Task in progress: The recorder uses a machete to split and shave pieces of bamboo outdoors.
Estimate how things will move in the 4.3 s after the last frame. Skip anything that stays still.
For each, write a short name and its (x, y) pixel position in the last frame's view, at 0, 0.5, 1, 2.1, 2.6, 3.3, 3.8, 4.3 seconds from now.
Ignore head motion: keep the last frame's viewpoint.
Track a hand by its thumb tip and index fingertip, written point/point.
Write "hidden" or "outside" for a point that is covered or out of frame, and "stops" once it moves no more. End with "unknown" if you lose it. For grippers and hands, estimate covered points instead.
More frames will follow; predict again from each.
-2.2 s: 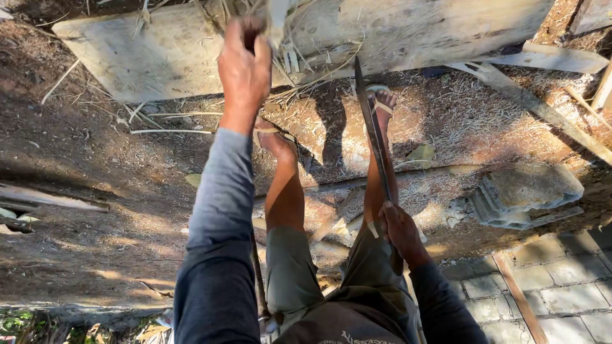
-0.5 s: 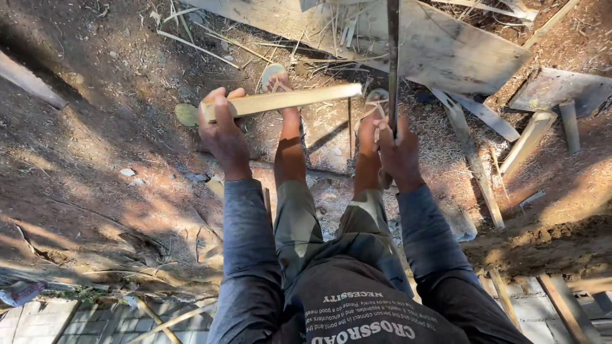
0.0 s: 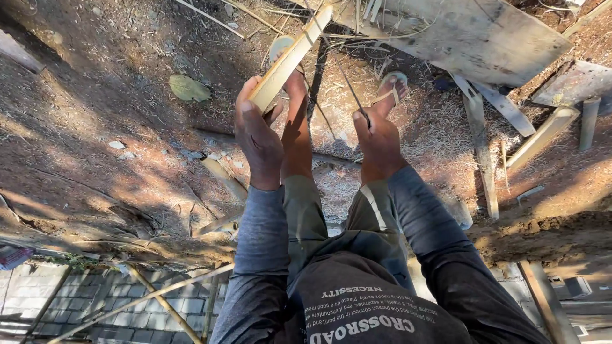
long machete: (352, 91) (298, 48) (270, 44) (310, 40) (318, 35) (329, 44) (340, 39) (354, 64)
split bamboo strip: (290, 59) (270, 42) (263, 41) (264, 52) (270, 47) (265, 53) (272, 50) (263, 56)
left hand: (235, 106)/(250, 80) (226, 84)/(242, 60) (217, 79)/(234, 56) (232, 93)/(248, 71) (237, 94)/(247, 71) (216, 100)/(235, 78) (224, 101)/(237, 75) (224, 109)/(238, 83)
right hand: (358, 114)/(358, 113) (323, 85)/(325, 89) (312, 84)/(317, 91) (332, 81)/(336, 85) (343, 59)/(350, 67) (347, 78)/(354, 77) (357, 70)/(365, 67) (357, 87)/(363, 85)

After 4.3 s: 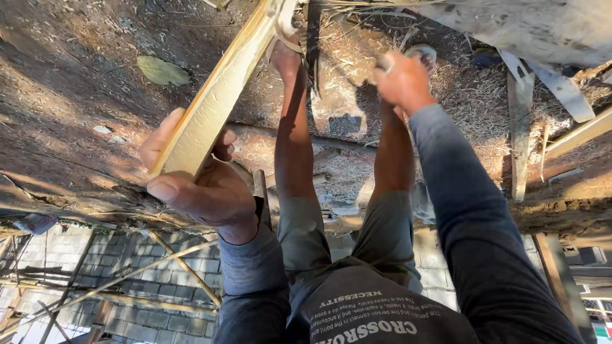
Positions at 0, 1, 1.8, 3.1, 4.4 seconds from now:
long machete: (368, 46) (394, 68) (381, 31) (343, 13) (330, 29)
split bamboo strip: (222, 86) (242, 84) (225, 81) (221, 67) (140, 39)
left hand: (157, 194)/(190, 124) (171, 197)/(194, 130) (84, 173)/(127, 101) (170, 144)/(191, 124) outside
right hand: (372, 77)/(380, 72) (397, 108)/(399, 99) (404, 133)/(416, 120) (331, 92)/(340, 86) (341, 56)/(349, 55)

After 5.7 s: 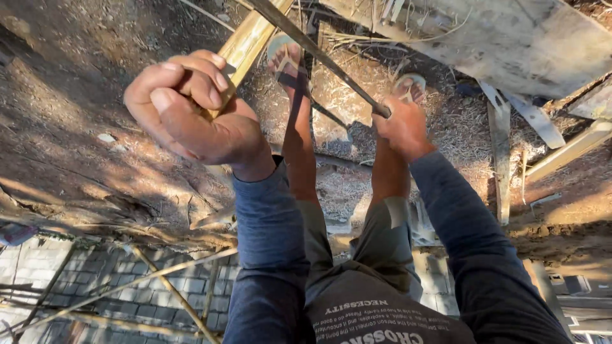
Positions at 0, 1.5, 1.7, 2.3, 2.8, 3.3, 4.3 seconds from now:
long machete: (311, 48) (341, 49) (370, 109) outside outside outside hidden
split bamboo strip: (249, 40) (256, 94) (269, 207) outside outside outside outside
left hand: (157, 98)/(175, 75) (194, 163)/(206, 141) (208, 287)/(213, 249) outside outside outside outside
right hand: (373, 110)/(381, 105) (370, 145)/(386, 136) (370, 222)/(370, 210) outside outside outside outside

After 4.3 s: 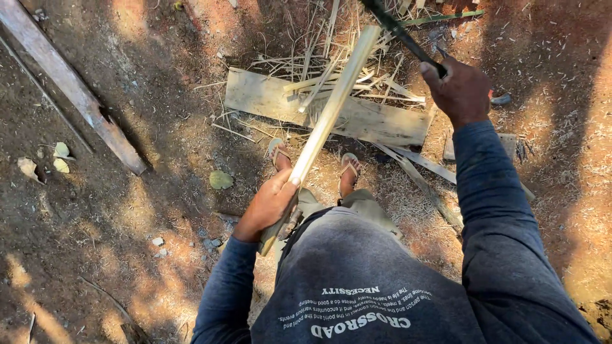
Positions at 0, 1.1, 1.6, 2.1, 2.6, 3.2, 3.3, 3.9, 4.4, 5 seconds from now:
long machete: (394, 27) (303, 108) (399, 53) (351, 73) (368, 94) (299, 116) (294, 134) (307, 122) (391, 48) (363, 40)
split bamboo strip: (321, 132) (312, 102) (306, 99) (300, 98) (350, 162) (314, 76) (321, 77) (320, 96) (315, 100) (321, 102)
left hand: (297, 180)/(300, 187) (296, 164)/(296, 158) (291, 166)/(297, 171) (303, 119)/(318, 105) (274, 125)/(276, 102) (306, 144)/(299, 152) (308, 152)/(303, 158) (297, 168)/(297, 169) (296, 179)/(304, 175) (297, 173)/(286, 157)
right hand: (421, 72)/(439, 79) (376, 130)/(397, 124) (396, 91)/(400, 106) (352, 147)/(341, 125) (393, 181)/(378, 160) (371, 153)/(380, 149) (359, 161)/(382, 147) (368, 137)/(392, 134) (405, 84)/(413, 98) (396, 75)/(416, 83)

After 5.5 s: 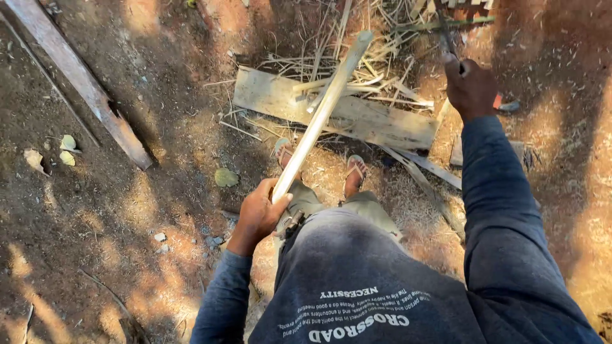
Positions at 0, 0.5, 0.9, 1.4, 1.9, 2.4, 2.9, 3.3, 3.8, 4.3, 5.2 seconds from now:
long machete: (444, 29) (304, 87) (391, 26) (405, 24) (363, 44) (299, 130) (317, 76) (357, 48) (391, 44) (355, 54) (326, 86)
split bamboo strip: (320, 117) (320, 99) (343, 104) (335, 93) (329, 91) (318, 85) (319, 95) (326, 95) (320, 100) (335, 69) (277, 95)
left hand: (289, 190)/(281, 174) (312, 155)/(308, 130) (311, 182)/(316, 165) (302, 175)/(304, 171) (307, 168)/(303, 151) (301, 155)/(301, 154) (303, 164)/(302, 151) (304, 171)/(301, 155) (290, 174)/(305, 172) (316, 134)/(299, 106) (264, 105)/(260, 99)
right hand: (445, 55)/(459, 73) (370, 123)/(385, 126) (413, 69)/(434, 85) (427, 69)/(440, 85) (400, 81)/(419, 95) (361, 147)/(386, 134) (383, 115)/(405, 121) (400, 85)/(422, 98) (377, 80)/(373, 90) (326, 89)/(329, 84) (325, 118)/(331, 119)

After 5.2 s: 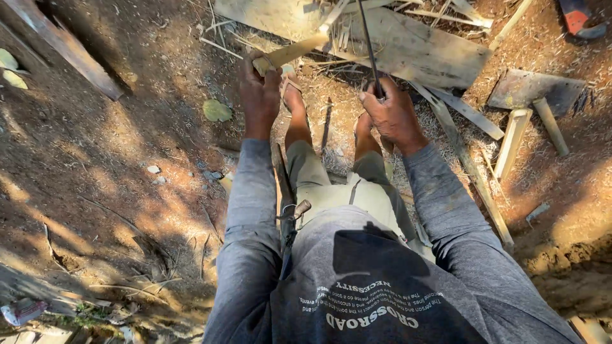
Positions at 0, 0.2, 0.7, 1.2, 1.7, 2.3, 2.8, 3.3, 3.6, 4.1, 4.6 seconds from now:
long machete: (368, 43) (354, 48) (294, 56) (263, 59) (267, 61) (288, 59) (277, 64) (330, 54) (398, 132) (420, 159) (405, 162)
split bamboo strip: (292, 52) (289, 44) (279, 47) (278, 44) (285, 48) (279, 55) (279, 49) (290, 42) (314, 67) hidden hidden
left hand: (273, 68)/(266, 56) (276, 66)/(273, 58) (264, 64)/(267, 52) (258, 63)/(268, 53) (270, 71)/(276, 62) (268, 80)/(279, 74) (274, 79)/(278, 74) (260, 87)/(264, 77) (299, 108)/(304, 107) (501, 43)/(480, 17) (313, 130)/(306, 123)
right hand: (362, 95)/(369, 95) (351, 96)/(356, 97) (314, 83)/(319, 95) (294, 82)/(305, 93) (305, 77)/(317, 89) (314, 83)/(324, 94) (311, 88)/(323, 100) (360, 104)/(363, 115) (401, 151)/(397, 157) (412, 180)/(405, 192) (393, 187)/(393, 189)

